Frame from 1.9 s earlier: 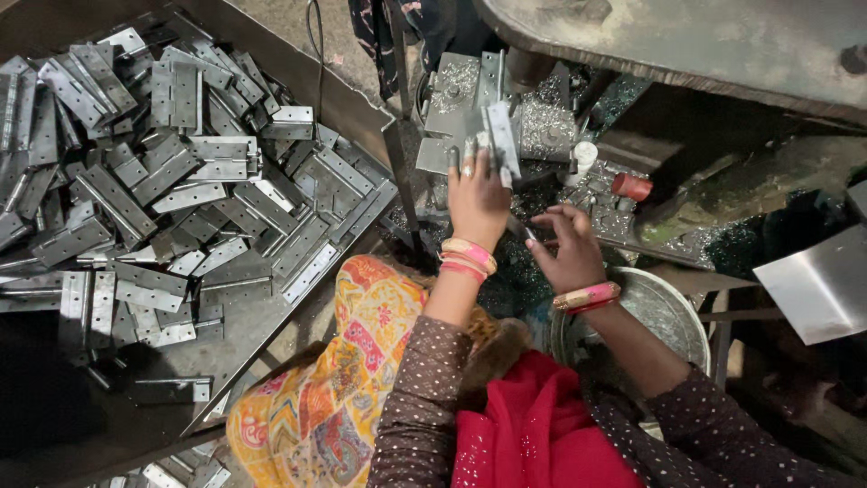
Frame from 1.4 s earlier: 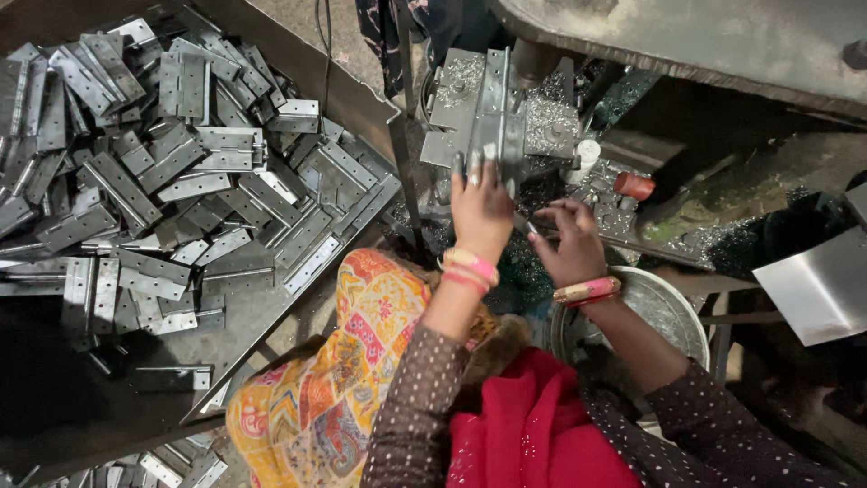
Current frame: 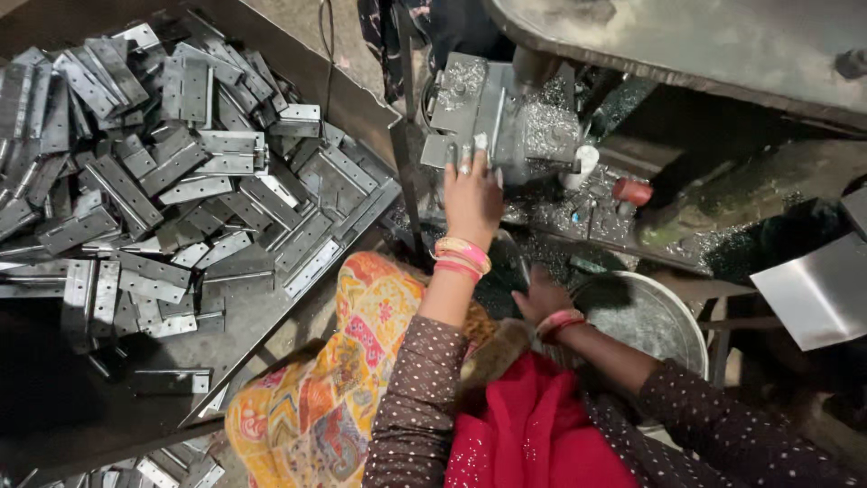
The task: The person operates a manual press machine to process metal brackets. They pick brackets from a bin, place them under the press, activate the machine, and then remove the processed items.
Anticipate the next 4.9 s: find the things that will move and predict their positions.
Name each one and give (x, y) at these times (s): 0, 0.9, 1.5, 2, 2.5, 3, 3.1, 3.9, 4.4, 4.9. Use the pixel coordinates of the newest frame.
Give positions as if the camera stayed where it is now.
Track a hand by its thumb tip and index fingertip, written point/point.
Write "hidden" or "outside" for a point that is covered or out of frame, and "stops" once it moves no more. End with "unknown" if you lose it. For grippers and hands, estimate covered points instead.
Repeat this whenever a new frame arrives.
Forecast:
steel hinge with holes: (494, 125) (500, 105) (500, 94) (501, 99) (515, 179) (497, 127) (487, 150) (495, 135) (497, 125) (500, 120)
bent metal lever handle: (523, 268) (529, 249) (530, 252) (531, 250) (534, 245) (526, 236) (529, 238) (522, 272) (528, 250) (529, 247)
left hand: (500, 176)/(489, 177) (506, 162)/(499, 162) (495, 146)/(495, 148) (497, 159)/(498, 158) (505, 210)/(503, 191) (508, 162)/(496, 147) (486, 170)/(464, 150) (502, 164)/(483, 162) (503, 160)/(487, 154) (498, 173)/(492, 167)
right hand: (510, 290)/(531, 268) (512, 276)/(537, 255) (512, 280)/(540, 258) (523, 262)/(544, 230) (545, 235)/(585, 204) (539, 240)/(569, 209) (538, 241)/(567, 211) (513, 291)/(529, 260) (511, 279)/(536, 254) (515, 279)/(543, 252)

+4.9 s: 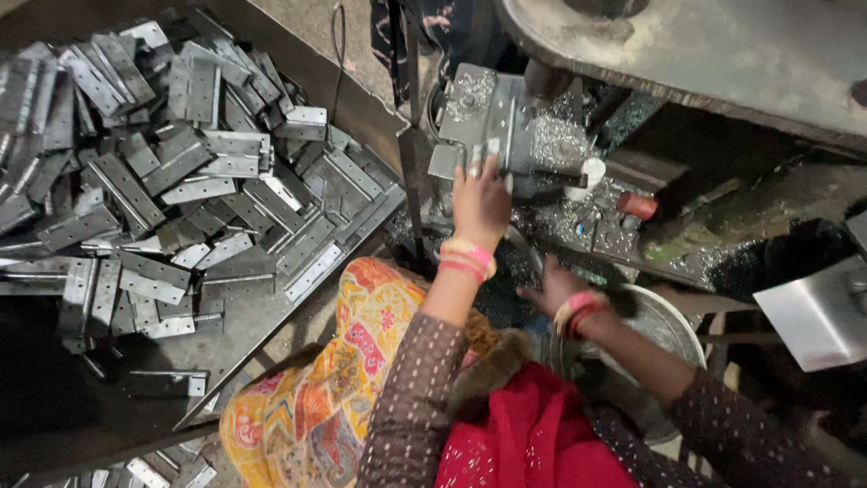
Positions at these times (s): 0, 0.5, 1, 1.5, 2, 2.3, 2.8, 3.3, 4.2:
steel hinge with holes: (508, 133) (510, 118) (512, 104) (512, 102) stops
bent metal lever handle: (532, 259) (529, 278) (529, 283) (528, 279) (532, 260) (525, 288) (533, 241) (539, 243) (566, 248)
left hand: (504, 185)/(498, 178) (505, 176)/(504, 172) (502, 152)/(498, 154) (503, 149)/(502, 151) (508, 147)/(501, 154) (500, 153)/(498, 155) (379, 292)/(372, 267) (269, 385)/(247, 378) (359, 284)/(337, 262)
right hand: (518, 291)/(547, 264) (513, 298)/(539, 277) (511, 301)/(531, 288) (517, 296)/(540, 280) (519, 293)/(548, 267) (506, 297)/(530, 281) (535, 251)/(550, 231) (552, 246)/(557, 240) (581, 248)/(586, 243)

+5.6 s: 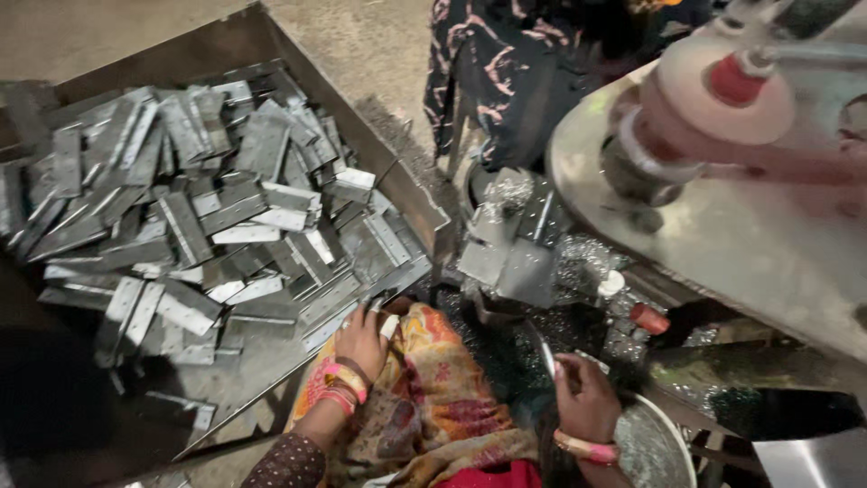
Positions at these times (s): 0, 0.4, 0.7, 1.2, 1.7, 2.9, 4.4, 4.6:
steel hinge with holes: hidden hidden hidden hidden hidden (272, 276) (454, 310) (524, 304)
bent metal lever handle: (546, 355) (546, 360) (550, 359) (566, 359) (581, 365) (565, 355) (536, 349) (533, 349)
left hand: (382, 335)/(373, 307) (379, 335)/(370, 310) (377, 333)/(370, 309) (374, 340)/(362, 311) (299, 203)/(272, 176) (292, 293)/(275, 269) (428, 341)/(433, 336) (511, 329)/(522, 319)
right hand: (560, 364)/(566, 355) (559, 361)/(565, 354) (566, 356)/(573, 351) (586, 351)/(594, 353) (600, 361)/(610, 362) (581, 351)/(585, 348) (546, 353)/(550, 349) (543, 352)/(548, 350)

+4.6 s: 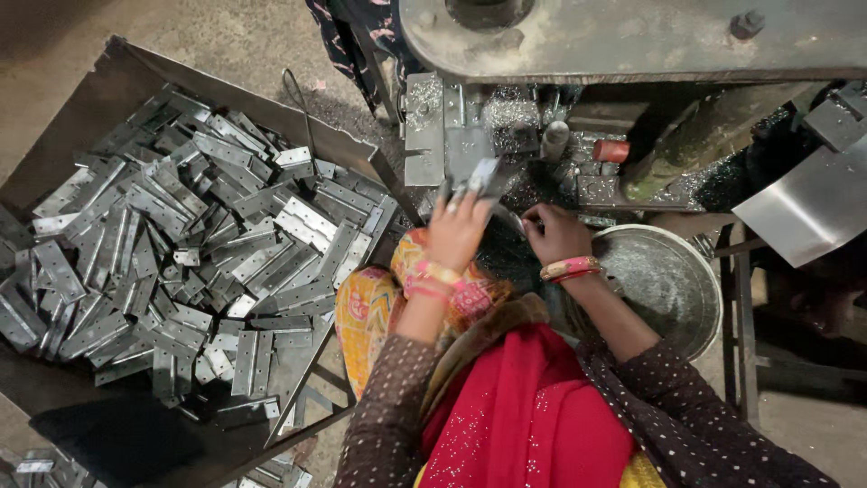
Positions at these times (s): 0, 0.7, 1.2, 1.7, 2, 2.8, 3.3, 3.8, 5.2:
steel hinge with holes: (481, 183) (470, 155) (464, 140) (465, 121) (464, 125) (463, 124) (461, 117) (461, 115) (457, 110)
bent metal lever handle: (516, 224) (517, 219) (520, 221) (520, 225) (523, 227) (522, 247) (521, 233) (522, 254) (517, 232)
left hand: (480, 211)/(486, 198) (478, 196)/(472, 174) (480, 193)/(469, 187) (477, 175)/(468, 169) (476, 185)/(471, 186) (473, 183)/(463, 182) (469, 175)/(463, 174) (470, 180)/(463, 178) (467, 142)/(460, 142)
right hand: (525, 221)/(530, 217) (528, 223)/(533, 218) (525, 230)/(534, 218) (523, 244)/(539, 229) (524, 250)/(537, 230) (518, 260)/(531, 245) (515, 256)/(526, 235) (516, 264)/(532, 246) (510, 255)/(530, 237)

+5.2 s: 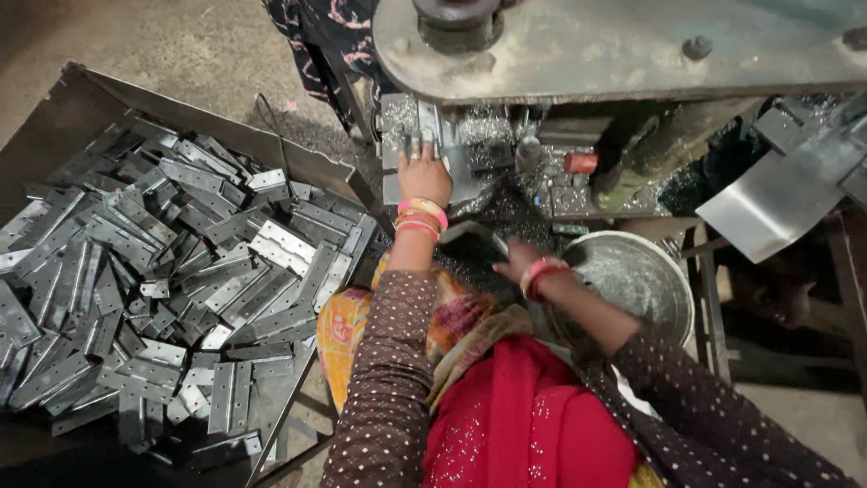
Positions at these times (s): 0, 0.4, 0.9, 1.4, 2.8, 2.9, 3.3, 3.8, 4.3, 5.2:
steel hinge with holes: (432, 129) (425, 128) (447, 176) (429, 161) (442, 155) (443, 155) (437, 140) (440, 144) (441, 145) (436, 124)
bent metal lever handle: (497, 244) (500, 261) (496, 243) (491, 226) (501, 267) (502, 265) (503, 266) (499, 248) (503, 257) (503, 266)
left hand: (443, 159)/(437, 159) (441, 158)/(435, 156) (456, 223)/(450, 211) (417, 204)/(412, 194) (448, 203)/(436, 193) (448, 202)/(437, 194) (447, 177)/(439, 173) (449, 184)/(440, 185) (451, 193)/(443, 184) (447, 163)/(440, 161)
right hand: (492, 268)/(510, 249) (494, 282)/(507, 258) (501, 233)/(514, 211) (494, 237)/(504, 218) (494, 278)/(509, 264) (494, 277)/(509, 262) (496, 275)/(508, 262) (495, 269)/(511, 252) (495, 273)/(511, 257) (496, 272)/(510, 262)

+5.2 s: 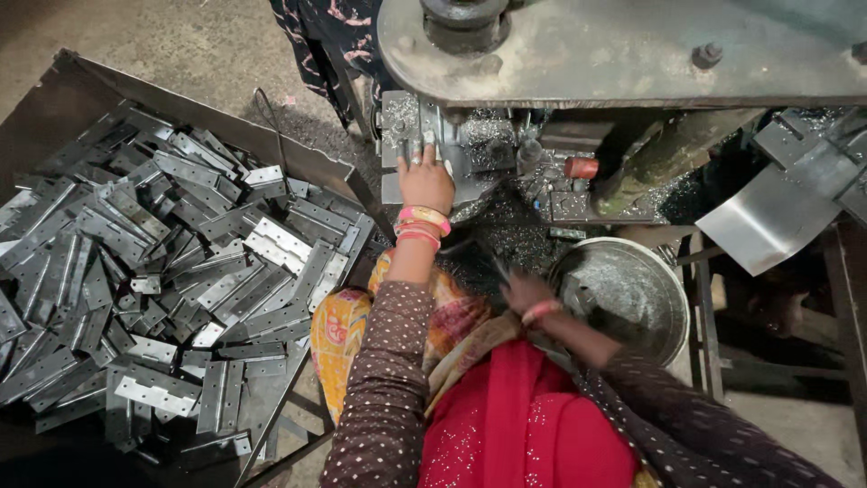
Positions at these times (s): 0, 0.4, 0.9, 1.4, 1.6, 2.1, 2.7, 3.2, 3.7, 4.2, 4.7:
steel hinge with holes: hidden hidden (234, 284) (217, 264) (274, 213) (450, 176) (445, 160) (444, 142) (442, 132) stops
bent metal lever handle: (500, 268) (509, 258) (529, 241) (518, 243) (510, 246) (501, 247) (503, 269) (505, 266) (503, 248) (505, 257) (505, 266)
left hand: (446, 164)/(438, 161) (441, 199)/(436, 182) (282, 269)/(271, 250) (262, 270)/(237, 254) (290, 227)/(284, 194) (462, 216)/(446, 195) (457, 199)/(444, 184) (459, 168)/(443, 164) (457, 176)/(445, 176) (454, 175)/(448, 169) (460, 172)/(451, 171)
right hand: (492, 275)/(507, 265) (503, 272)/(521, 252) (522, 264)/(543, 246) (511, 268)/(532, 248) (503, 269)/(523, 246) (497, 276)/(515, 251) (495, 281)/(503, 252) (501, 279)/(516, 270) (496, 270)/(512, 252) (496, 276)/(514, 256) (490, 278)/(504, 265)

